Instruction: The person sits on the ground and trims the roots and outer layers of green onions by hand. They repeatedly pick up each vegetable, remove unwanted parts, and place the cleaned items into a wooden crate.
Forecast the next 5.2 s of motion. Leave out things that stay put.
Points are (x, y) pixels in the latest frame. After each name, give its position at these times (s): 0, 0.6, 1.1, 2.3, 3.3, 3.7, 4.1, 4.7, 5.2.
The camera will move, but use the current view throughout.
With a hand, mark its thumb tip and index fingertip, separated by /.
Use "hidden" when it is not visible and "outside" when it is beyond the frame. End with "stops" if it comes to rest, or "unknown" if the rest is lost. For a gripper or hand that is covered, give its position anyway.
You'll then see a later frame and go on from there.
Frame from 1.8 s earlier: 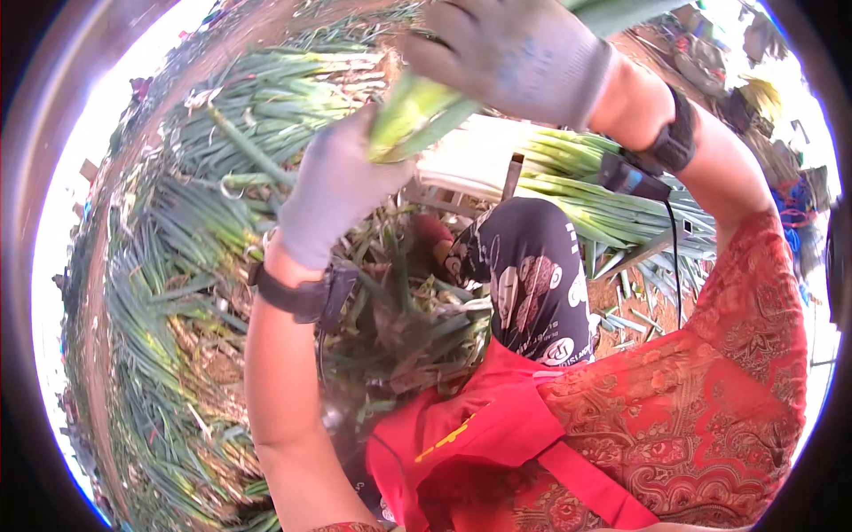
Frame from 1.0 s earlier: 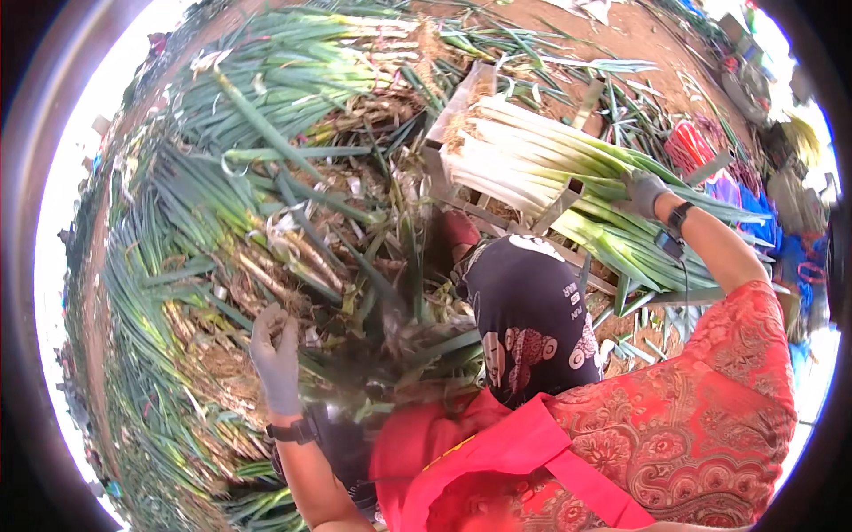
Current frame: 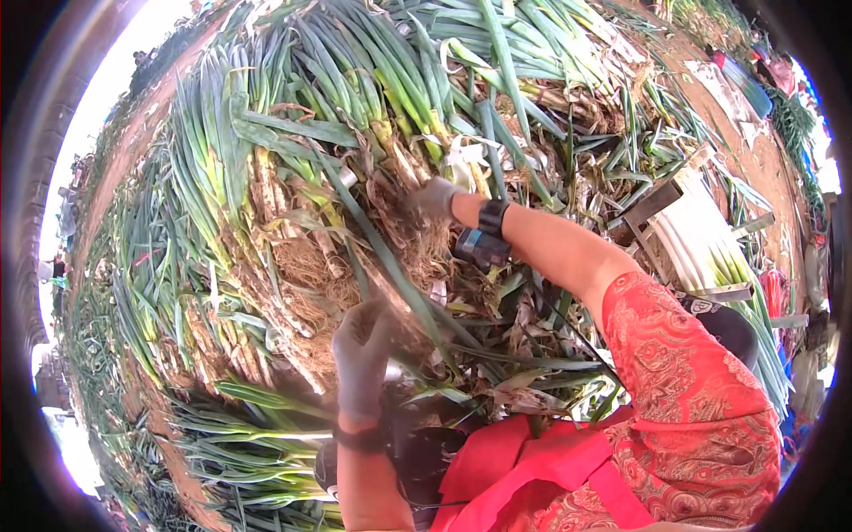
green onion: (410, 160) (445, 202) (502, 321) (519, 407) (500, 388) (482, 320) (479, 253) (394, 428) (409, 445)
left hand: (391, 312)/(391, 303) (411, 308)/(413, 300) (504, 318)/(506, 313) (498, 407)/(495, 378) (529, 463)/(506, 401) (481, 352)/(456, 309) (561, 406)/(559, 401) (365, 427)/(343, 358) (394, 446)/(379, 384)
right hand: (417, 206)/(411, 201) (502, 303)/(504, 298) (554, 358)/(561, 341) (541, 438)/(524, 393) (574, 448)/(540, 422) (561, 424)/(549, 406) (554, 357)/(570, 337) (550, 433)/(561, 400) (477, 447)/(500, 421)

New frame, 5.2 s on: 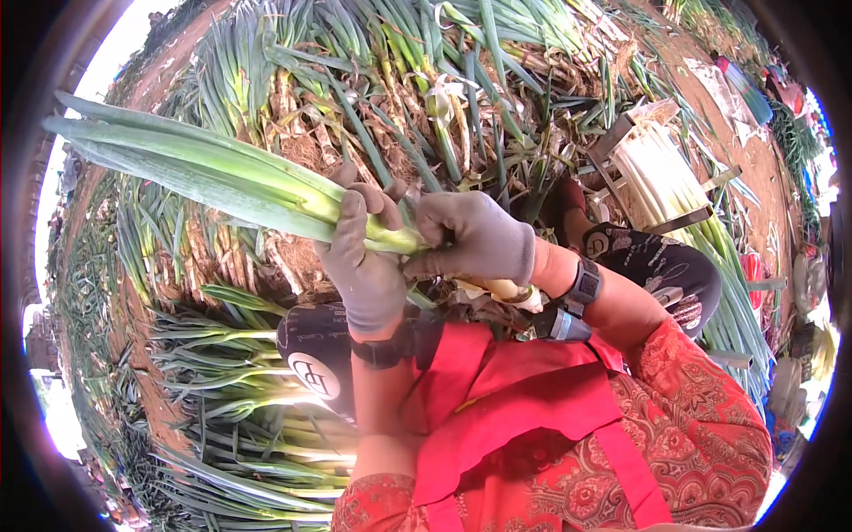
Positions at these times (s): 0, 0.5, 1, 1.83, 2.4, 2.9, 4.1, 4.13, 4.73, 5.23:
green onion: (359, 229) (333, 242) (328, 249) (315, 279) (309, 298) (308, 305) (288, 311) (290, 314) (287, 335) (283, 339)
left hand: (346, 199)/(348, 163) (285, 222)/(292, 188) (275, 223)/(287, 194) (262, 282)/(288, 270) (263, 319)/(276, 308) (260, 332)/(278, 325) (221, 277)/(231, 270) (223, 281)/(232, 274) (220, 325)/(223, 330) (214, 346)/(226, 347)
right hand: (422, 265)/(443, 233) (534, 216)/(541, 210) (457, 316)/(435, 267) (451, 303)/(445, 297) (448, 315)/(440, 307) (446, 323)/(445, 317) (451, 379)/(441, 331) (456, 379)/(448, 333) (651, 288)/(657, 278) (441, 299)/(432, 275)

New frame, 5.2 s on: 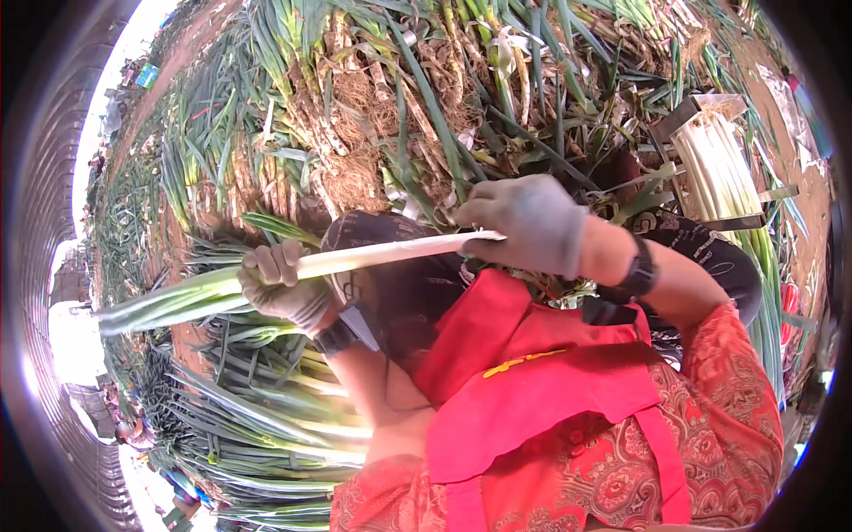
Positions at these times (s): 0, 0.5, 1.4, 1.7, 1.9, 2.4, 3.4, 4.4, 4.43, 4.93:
green onion: (306, 267) (290, 314) (315, 363) (315, 358) (311, 356) (304, 361) (282, 361) hidden hidden hidden
left hand: (238, 269)/(250, 271) (209, 348)/(236, 344) (275, 453)/(283, 432) (266, 449)/(277, 427) (255, 446)/(267, 420) (249, 448)/(260, 423) (201, 381)/(221, 390) (204, 351)/(200, 340) (211, 325)/(207, 314) (381, 129)/(394, 127)
right hand: (476, 247)/(471, 221) (414, 279)/(421, 272) (439, 295)/(439, 287) (439, 299)/(440, 284) (440, 288)/(441, 276) (435, 288)/(431, 280) (531, 229)/(537, 223) (503, 163)/(505, 159) (503, 157)/(506, 154) (510, 86)/(522, 90)

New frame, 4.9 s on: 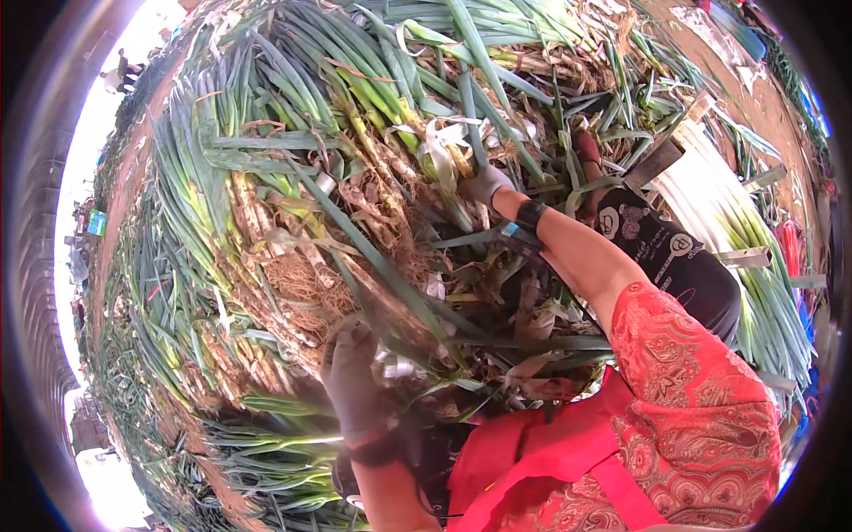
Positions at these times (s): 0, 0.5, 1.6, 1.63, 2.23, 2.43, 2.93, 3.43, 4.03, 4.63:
green onion: (443, 166) (427, 154) (505, 386) (510, 386) (620, 287) (624, 307) (511, 374) (441, 381) (454, 438) (457, 463)
left hand: (344, 336)/(356, 323) (354, 329)/(367, 321) (495, 378)/(491, 356) (500, 378)/(495, 357) (611, 386)/(602, 382) (557, 390)/(542, 378) (490, 334)/(477, 310) (422, 377)/(407, 345) (415, 443)/(418, 395) (422, 471)/(438, 418)
right hand: (458, 185)/(472, 179) (436, 154)/(445, 166) (581, 348)/(594, 335) (587, 341)/(599, 326) (603, 298)/(593, 276) (617, 309)/(599, 278) (544, 405)/(534, 373) (612, 349)/(627, 322) (514, 444)/(506, 422) (531, 474)/(523, 451)

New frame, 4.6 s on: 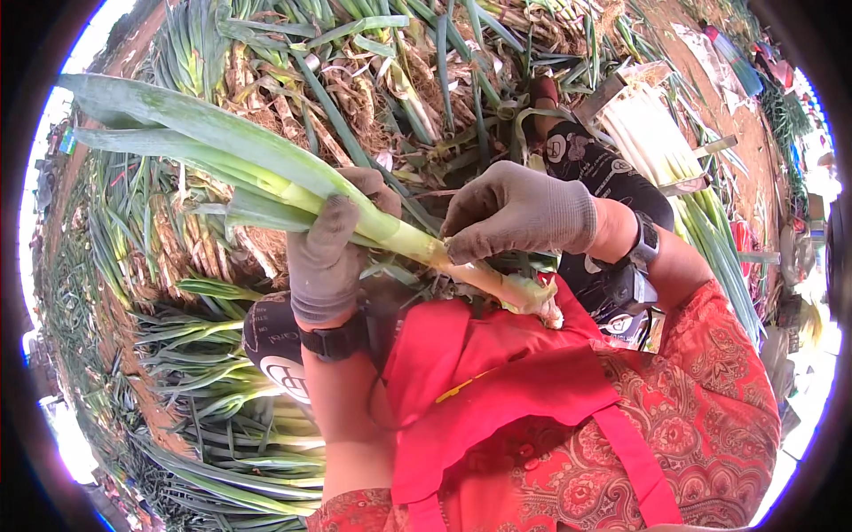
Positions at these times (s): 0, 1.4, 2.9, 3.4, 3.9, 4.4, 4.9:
green onion: (379, 229) (393, 199) (396, 209) (397, 207) (395, 209) (413, 207) (340, 240)
left hand: (344, 206)/(369, 180) (373, 166)/(370, 148) (369, 164)/(347, 137) (377, 165)/(345, 132) (371, 166)/(350, 129) (396, 165)/(430, 171) (249, 190)/(285, 227)
right hand: (458, 259)/(450, 252) (525, 234)/(525, 228) (454, 173)/(454, 141) (452, 232)/(442, 224) (521, 206)/(485, 189) (524, 255)/(516, 241) (478, 305)/(486, 288)

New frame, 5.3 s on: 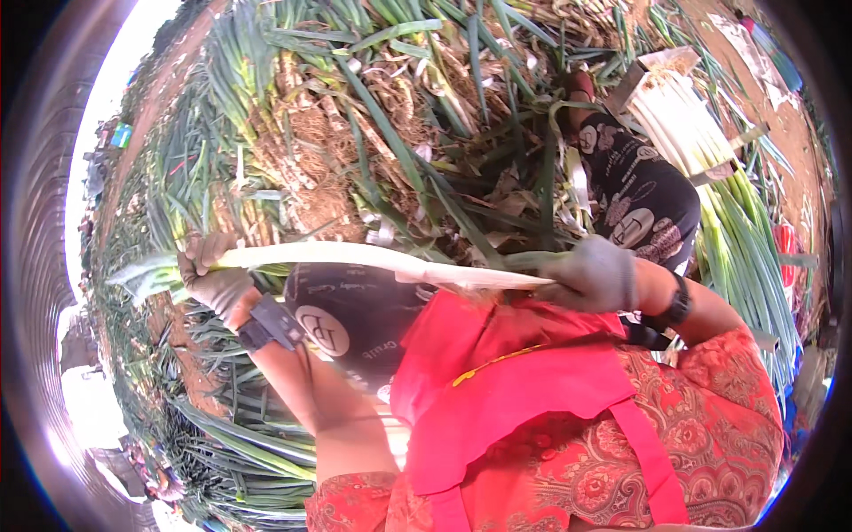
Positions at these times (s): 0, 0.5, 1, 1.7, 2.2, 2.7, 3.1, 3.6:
green onion: (246, 258) (231, 280) (188, 346) (214, 282) (225, 276) (274, 214) (336, 181) (329, 178)
green onion: hidden hidden hidden (297, 146) (256, 92) (297, 169) (373, 160) (363, 159)
left hand: (180, 255)/(191, 269) (178, 299)/(192, 314) (132, 370)/(149, 382) (198, 273)/(220, 275) (209, 262)/(228, 265) (274, 190)/(266, 175) (356, 157)/(349, 143) (332, 142)/(336, 131)
right hand: (547, 300)/(548, 284) (473, 269)/(433, 208) (481, 192)/(478, 178) (320, 196)/(333, 191) (270, 132)/(280, 139) (441, 258)/(426, 233) (423, 169)/(422, 164) (377, 178)/(369, 154)

